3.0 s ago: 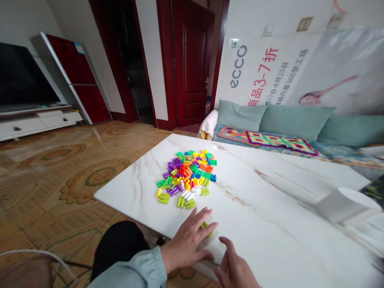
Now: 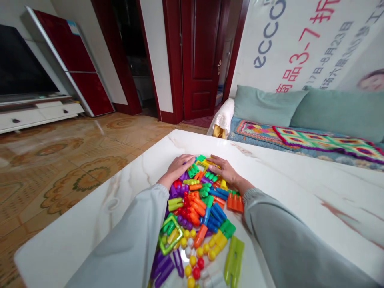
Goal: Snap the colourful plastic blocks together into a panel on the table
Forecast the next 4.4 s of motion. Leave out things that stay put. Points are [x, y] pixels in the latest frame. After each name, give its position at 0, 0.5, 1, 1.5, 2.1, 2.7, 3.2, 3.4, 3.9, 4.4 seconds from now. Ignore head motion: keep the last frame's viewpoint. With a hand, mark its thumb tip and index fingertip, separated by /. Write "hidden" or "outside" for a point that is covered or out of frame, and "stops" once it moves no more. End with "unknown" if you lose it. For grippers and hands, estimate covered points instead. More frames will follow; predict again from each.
pile of colourful plastic blocks: [197, 212] [231, 226] [264, 245] [295, 286] [294, 266] [268, 247] [263, 243] [280, 254] outside outside
left hand: [194, 159]/[197, 158] [226, 168]/[225, 168] [257, 177]/[253, 177] outside/[230, 278] outside/[267, 257] [242, 200]/[225, 179] [255, 177]/[248, 173] [263, 181]/[252, 177] outside/[268, 276] outside
right hand: [207, 165]/[207, 159] [237, 179]/[233, 173] [270, 191]/[262, 184] outside outside [333, 225]/[305, 205] [278, 186]/[264, 179] [280, 195]/[268, 184] outside outside

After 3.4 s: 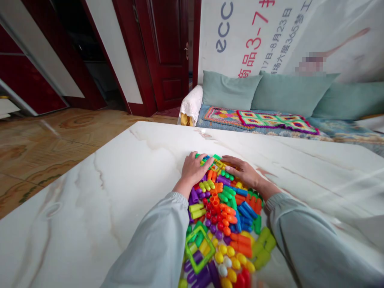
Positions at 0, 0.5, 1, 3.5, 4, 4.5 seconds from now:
pile of colourful plastic blocks: [221, 214] [221, 238] [221, 225] [218, 215] stops
left hand: [212, 159]/[208, 157] outside/[195, 233] [201, 270]/[211, 240] unknown
right hand: [224, 168]/[219, 161] outside/[265, 241] [242, 282]/[228, 251] unknown

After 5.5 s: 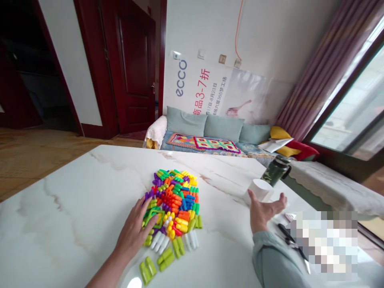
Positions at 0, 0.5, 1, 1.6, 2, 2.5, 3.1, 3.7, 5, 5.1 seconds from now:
pile of colourful plastic blocks: [172, 205] [172, 205] [172, 205] [173, 207] [169, 207] [165, 208] [161, 207] stops
white paper roll: [259, 192] [287, 188] [298, 197] [296, 199] stops
white plastic block: [191, 240] [191, 240] [191, 240] [191, 240] [191, 240] [187, 245] [182, 252] [179, 258] [198, 200] [198, 186]
left hand: [153, 215]/[151, 199] [149, 215]/[148, 200] [151, 214]/[149, 200] [152, 214]/[148, 199] [149, 211]/[145, 198] outside/[147, 223] [128, 235]/[133, 220] [173, 264]/[179, 248] [137, 231]/[133, 214] [136, 231]/[132, 215]
right hand: [251, 189]/[284, 194] [271, 188]/[294, 191] [288, 193]/[312, 197] [186, 174]/[185, 175] [180, 174]/[177, 173] [180, 254]/[189, 218] [183, 257]/[186, 244] [181, 264]/[178, 254] [201, 201]/[200, 199] [201, 187]/[200, 185]

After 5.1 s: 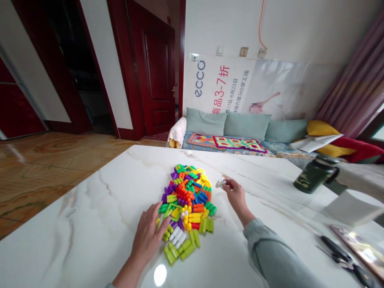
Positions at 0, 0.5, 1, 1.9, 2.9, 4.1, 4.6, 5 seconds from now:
white plastic block: [221, 184] [216, 176] [215, 175] stops
white plastic block: [178, 237] [178, 237] [178, 237] [172, 242] hidden [218, 180] [217, 176] [216, 176]
left hand: [165, 218]/[162, 204] [163, 221]/[162, 204] [163, 221]/[162, 204] [162, 214]/[162, 204] stops
right hand: [224, 185]/[223, 184] [218, 176]/[217, 175] [217, 176]/[218, 173] [179, 250]/[173, 240] [180, 238]/[175, 239] [220, 181]/[221, 181] [218, 178]/[220, 177] [218, 177]/[221, 175]

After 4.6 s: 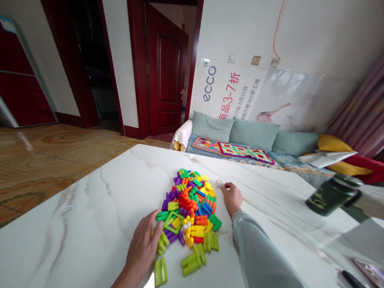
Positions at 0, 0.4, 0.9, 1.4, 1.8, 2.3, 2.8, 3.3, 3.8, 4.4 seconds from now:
white plastic block: [186, 225] [186, 225] [186, 225] [182, 222] [189, 217] [228, 192] [224, 187] [223, 187] [219, 187] [219, 187]
right hand: [223, 187]/[225, 187] [224, 187]/[226, 185] [218, 215]/[217, 213] [185, 228]/[184, 225] [192, 219]/[192, 218] [228, 196]/[228, 192] [224, 189]/[225, 186] [223, 189]/[226, 186] [224, 217]/[226, 214] [222, 223]/[223, 222]

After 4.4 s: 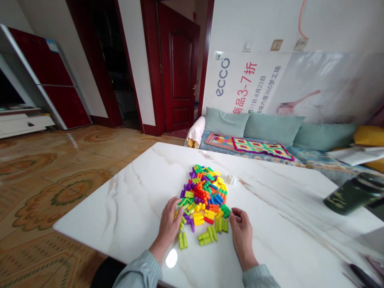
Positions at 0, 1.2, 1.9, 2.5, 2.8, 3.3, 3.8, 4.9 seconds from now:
yellow plastic block: hidden hidden [221, 182] [221, 182] [219, 180] [242, 190] [241, 197] [239, 182]
left hand: [181, 208]/[181, 201] [191, 222]/[190, 208] [190, 221]/[190, 207] [195, 220]/[191, 200] [194, 220]/[189, 202] [193, 219]/[189, 201] stops
right hand: [231, 212]/[232, 212] [211, 201]/[203, 189] [218, 221]/[217, 209] [228, 187]/[225, 182] [223, 184]/[219, 182] [242, 193]/[244, 191] [240, 199]/[245, 192] [241, 185]/[242, 179]

